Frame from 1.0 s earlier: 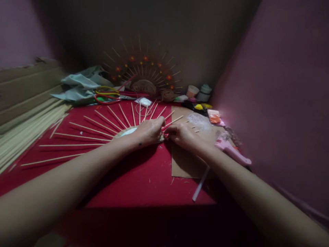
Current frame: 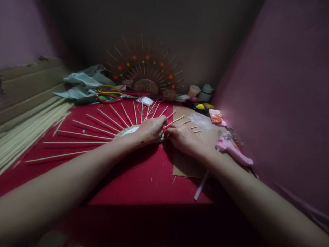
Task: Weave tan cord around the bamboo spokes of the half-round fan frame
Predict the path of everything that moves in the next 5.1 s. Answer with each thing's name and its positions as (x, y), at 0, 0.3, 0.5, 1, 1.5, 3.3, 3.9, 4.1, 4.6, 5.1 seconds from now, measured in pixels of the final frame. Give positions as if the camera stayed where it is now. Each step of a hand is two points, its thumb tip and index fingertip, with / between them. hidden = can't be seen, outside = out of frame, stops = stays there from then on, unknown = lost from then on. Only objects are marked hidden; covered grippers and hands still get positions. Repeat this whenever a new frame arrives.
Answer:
half-round fan frame with bamboo spokes: (135, 130) (134, 129) (134, 128) (134, 129) (134, 129) hidden (184, 89) (185, 93) (190, 99) (183, 105)
right hand: (171, 136)/(164, 138) (170, 135)/(164, 137) (171, 135)/(165, 136) (172, 135)/(165, 137) (179, 123)/(178, 119) (170, 133)/(143, 140) (178, 98)/(179, 99) (176, 104)/(180, 101) (160, 112)/(165, 114) (159, 121)/(159, 116)

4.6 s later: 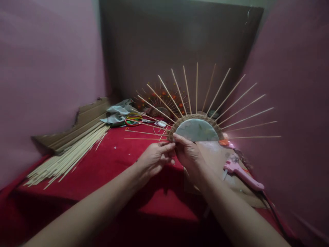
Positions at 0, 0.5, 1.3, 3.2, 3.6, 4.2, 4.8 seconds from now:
half-round fan frame with bamboo spokes: (195, 126) (191, 130) (188, 133) (175, 147) (173, 147) (171, 144) (172, 144)
pink hot glue gun: (241, 172) (241, 172) (241, 172) (240, 166) (200, 148) (174, 152) (174, 152)
left hand: (178, 146)/(177, 147) (163, 136)/(164, 135) (167, 144)/(164, 146) (155, 151)/(154, 154) stops
right hand: (174, 135)/(177, 136) (173, 141)/(173, 138) (172, 147)/(174, 145) (241, 177)/(240, 173) (195, 154)/(193, 159) (172, 158)/(178, 169) (172, 157)/(176, 169)

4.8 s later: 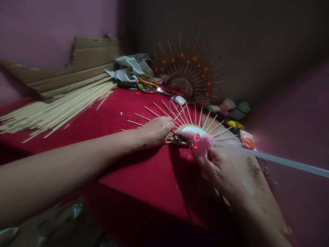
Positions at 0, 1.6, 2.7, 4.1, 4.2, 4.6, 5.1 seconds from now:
half-round fan frame with bamboo spokes: (192, 130) (192, 130) (192, 133) (206, 129) (207, 129) stops
pink hot glue gun: (199, 143) (199, 144) hidden (263, 185) stops
left hand: (170, 131)/(168, 134) (171, 131)/(168, 134) (170, 130)/(168, 133) (180, 132)/(179, 134) (181, 134)/(179, 134) (182, 137)/(179, 136) (182, 133)/(181, 133)

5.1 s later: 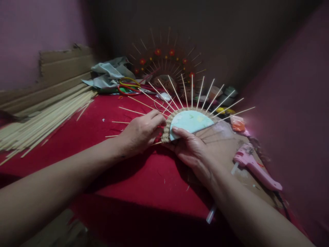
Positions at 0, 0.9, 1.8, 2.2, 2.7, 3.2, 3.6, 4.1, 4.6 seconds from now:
half-round fan frame with bamboo spokes: (190, 119) (191, 119) (194, 117) (195, 117) (196, 118) (196, 118) (198, 115) (212, 110) (197, 112)
left hand: (163, 129)/(164, 129) (162, 129)/(164, 131) (164, 127)/(164, 130) (159, 127)/(163, 130) (162, 125)/(163, 127) (163, 128)/(163, 131) (159, 132)/(165, 131) (178, 158)/(173, 159) (169, 119)/(170, 124)
right hand: (172, 129)/(175, 126) (173, 129)/(175, 126) (174, 127)/(176, 121) (175, 127)/(176, 123) (175, 127)/(176, 122) (175, 128)/(176, 124) (175, 127)/(177, 122) (190, 116)/(189, 116) unknown

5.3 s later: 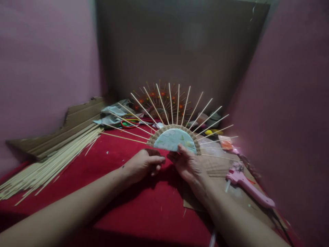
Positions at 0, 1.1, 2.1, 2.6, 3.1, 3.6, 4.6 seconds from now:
half-round fan frame with bamboo spokes: (175, 138) (145, 135) (148, 148) (147, 152) stops
left hand: (166, 158)/(162, 163) (139, 142)/(140, 138) (143, 153)/(143, 152) (155, 164)/(156, 165) (158, 159)/(163, 160) (154, 161)/(157, 167) (158, 154)/(155, 161)
right hand: (178, 144)/(177, 143) (165, 153)/(166, 159) (170, 151)/(171, 157) (166, 153)/(162, 161) (167, 154)/(158, 158) (168, 156)/(159, 159) (169, 158)/(160, 157)

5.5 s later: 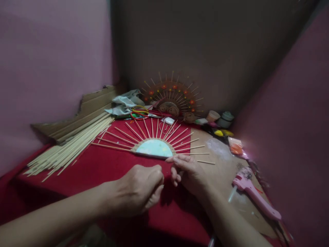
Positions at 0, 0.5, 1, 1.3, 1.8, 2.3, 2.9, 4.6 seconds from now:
ball of tan cord: (190, 118) (190, 118) (190, 118) (190, 118) (190, 118) (190, 118) (190, 118) (193, 103)
right hand: (174, 159)/(168, 162) (178, 157)/(179, 164) (174, 160)/(171, 164) (163, 170)/(160, 167) (163, 165)/(162, 174) (154, 179)/(150, 178) (156, 181)/(152, 176) (188, 107)/(195, 97)

